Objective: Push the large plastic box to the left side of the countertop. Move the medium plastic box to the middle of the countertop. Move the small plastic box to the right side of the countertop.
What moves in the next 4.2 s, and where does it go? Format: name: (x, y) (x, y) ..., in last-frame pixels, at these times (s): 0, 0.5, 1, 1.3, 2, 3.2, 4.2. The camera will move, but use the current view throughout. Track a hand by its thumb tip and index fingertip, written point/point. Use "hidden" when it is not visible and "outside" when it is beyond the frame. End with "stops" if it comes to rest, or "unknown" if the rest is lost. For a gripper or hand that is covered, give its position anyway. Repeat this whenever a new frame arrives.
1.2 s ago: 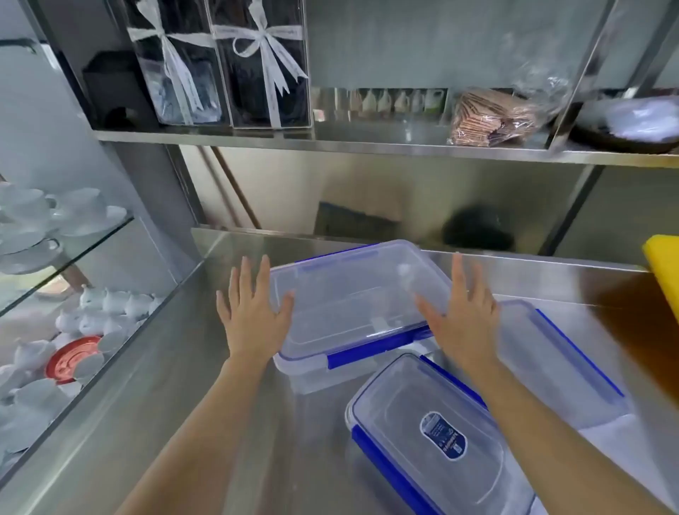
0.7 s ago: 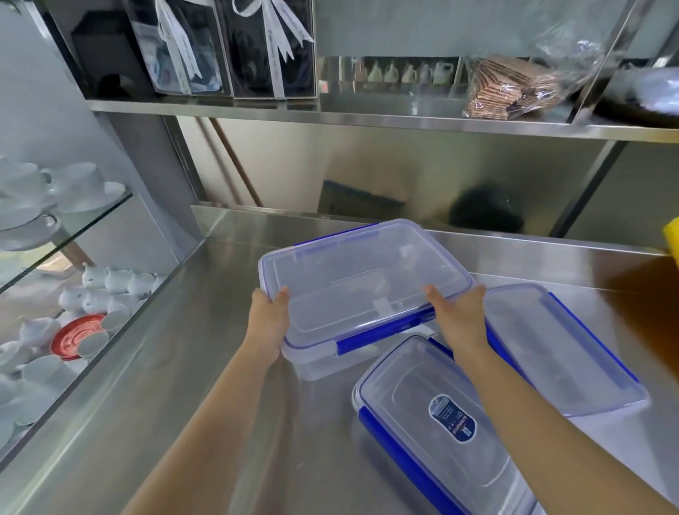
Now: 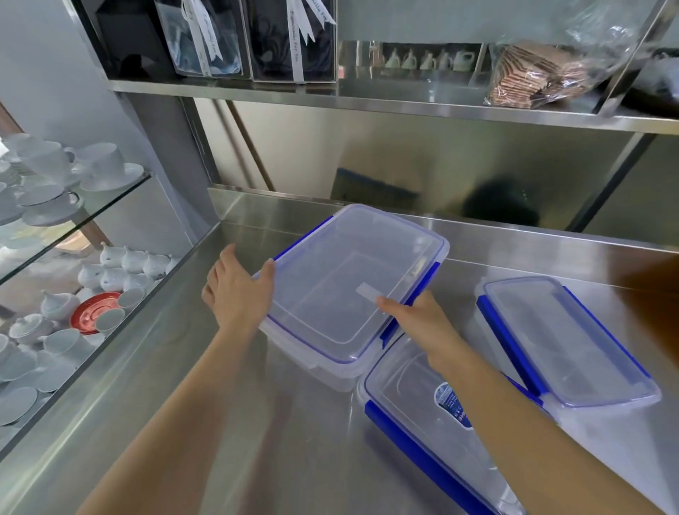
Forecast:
large clear plastic box with blue clips: (352, 289) (335, 281) (300, 272) (299, 271) (289, 269) stops
clear plastic box with blue label: (442, 416) (442, 416) (442, 416) (442, 416) (454, 408) (437, 322) (434, 321)
small plain clear plastic box with blue clips: (562, 346) (562, 346) (562, 346) (562, 346) (562, 346) (562, 346) (600, 344)
left hand: (266, 260)/(229, 246) (260, 269)/(259, 259) (229, 269)/(225, 264) (237, 277)/(212, 269) (430, 421)/(389, 426) (458, 339)/(434, 295) (628, 385)/(537, 317)
right hand: (371, 296)/(396, 290) (365, 287)/(380, 272) (332, 271)/(346, 257) (348, 261)/(360, 255) (436, 376)/(451, 361) (492, 294)/(497, 282) (626, 366)/(642, 338)

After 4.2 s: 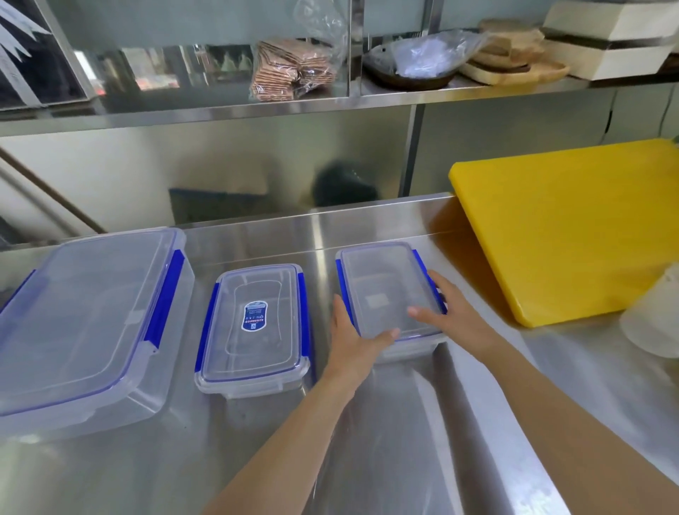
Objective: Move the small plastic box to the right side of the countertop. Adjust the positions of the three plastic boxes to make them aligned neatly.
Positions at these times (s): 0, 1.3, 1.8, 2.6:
clear plastic box with blue label: (255, 327) (255, 327) (257, 325) (273, 277)
small plain clear plastic box with blue clips: (388, 295) (402, 256) stops
left hand: (407, 324)/(345, 288) (364, 263)/(346, 252) (233, 336)/(230, 339) (248, 281)/(236, 271)
right hand: (405, 308)/(410, 280) (400, 277)/(418, 239) (277, 381)/(268, 317) (293, 315)/(291, 268)

